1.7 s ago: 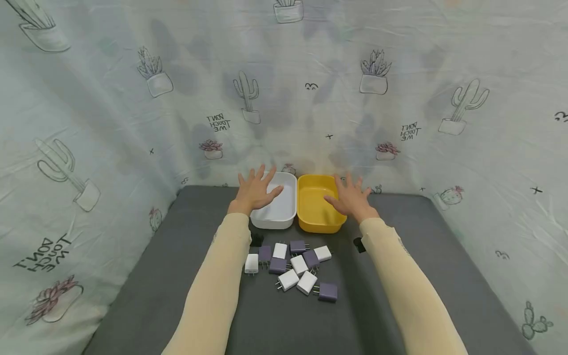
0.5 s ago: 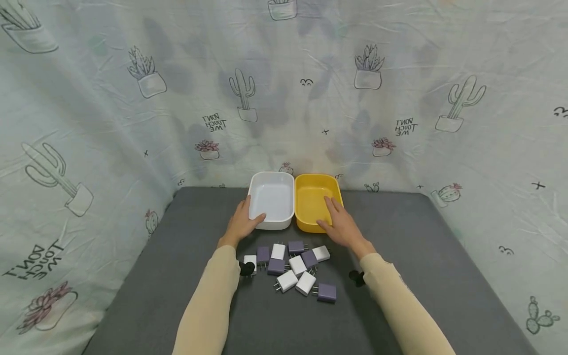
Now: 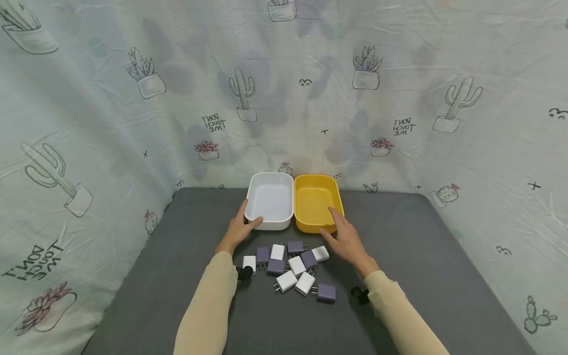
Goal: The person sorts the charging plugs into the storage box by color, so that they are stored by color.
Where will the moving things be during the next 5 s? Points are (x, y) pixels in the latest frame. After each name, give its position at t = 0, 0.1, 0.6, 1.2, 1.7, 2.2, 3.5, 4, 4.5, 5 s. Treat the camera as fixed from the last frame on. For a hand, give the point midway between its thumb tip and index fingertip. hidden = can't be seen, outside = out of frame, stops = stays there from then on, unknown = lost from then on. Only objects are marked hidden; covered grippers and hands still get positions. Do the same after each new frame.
white charging plug: (320, 253) (320, 253) (320, 253) (321, 252) (321, 249) (306, 242) (286, 215) (284, 213) (284, 213) (273, 209)
right hand: (322, 220) (321, 223) (318, 246) (320, 252) (320, 250) (306, 244) (286, 216) (285, 214) (284, 211) (288, 210)

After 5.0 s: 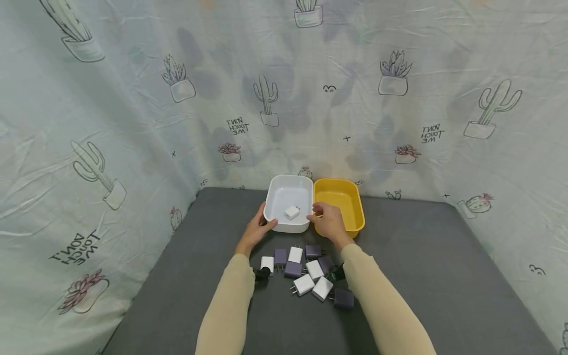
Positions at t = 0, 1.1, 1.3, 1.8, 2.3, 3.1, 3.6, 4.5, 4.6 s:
right hand: (307, 212) (311, 228) (310, 235) (312, 244) (318, 250) (314, 250) (313, 249) (314, 242) (314, 241)

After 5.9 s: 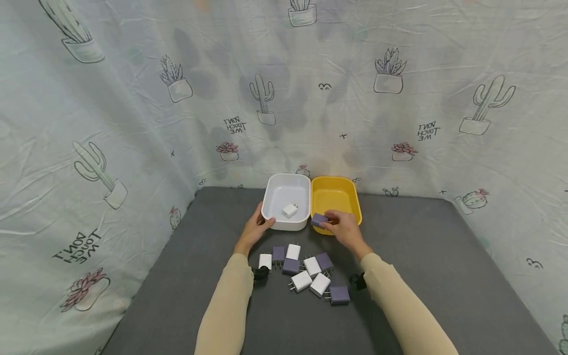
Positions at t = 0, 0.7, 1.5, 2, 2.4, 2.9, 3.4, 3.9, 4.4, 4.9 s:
purple charging plug: (319, 220) (330, 215) (333, 213) (328, 222) stops
right hand: (320, 221) (331, 215) (336, 213) (337, 212) (335, 212) (329, 218) (324, 230) (322, 245) (321, 256) (324, 261)

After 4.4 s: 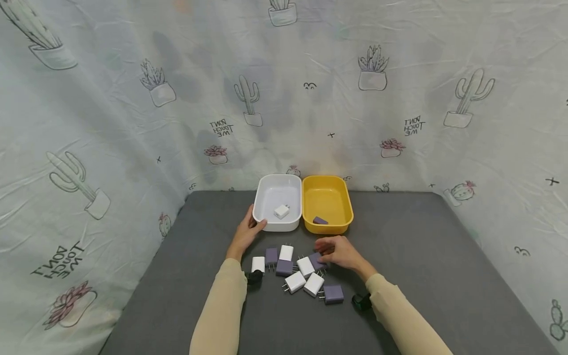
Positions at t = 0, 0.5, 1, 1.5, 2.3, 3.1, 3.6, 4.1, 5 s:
purple charging plug: (316, 260) (317, 260) (316, 261) (318, 256) (319, 240) (328, 224) (331, 219) stops
right hand: (313, 255) (316, 260) (316, 261) (319, 253) (320, 240) (331, 223) (334, 218) (338, 214) (342, 209)

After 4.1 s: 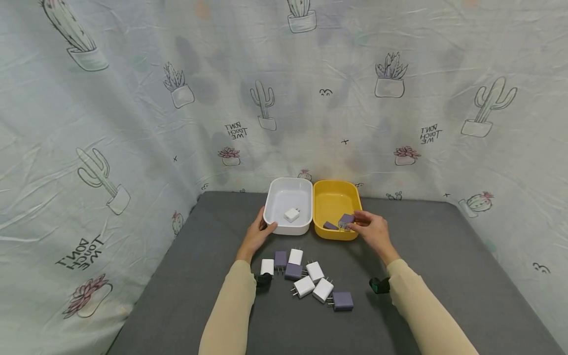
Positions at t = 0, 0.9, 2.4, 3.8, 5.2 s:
right hand: (350, 220) (354, 215) (331, 237) (314, 268) (314, 263)

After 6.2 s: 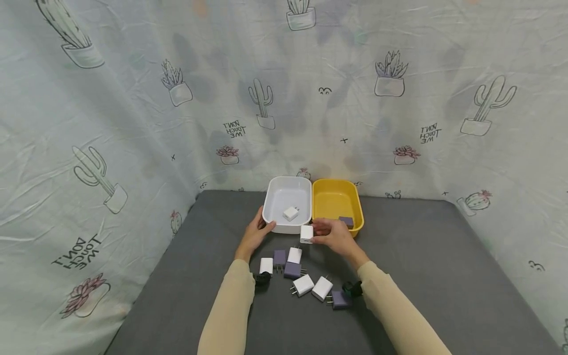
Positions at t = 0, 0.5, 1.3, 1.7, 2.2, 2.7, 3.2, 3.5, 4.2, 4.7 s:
white charging plug: (307, 234) (306, 221) (305, 217) (289, 220) stops
right hand: (308, 232) (308, 221) (309, 211) (309, 208) (305, 215) (303, 224) (295, 239) (294, 247) (294, 255) (293, 256)

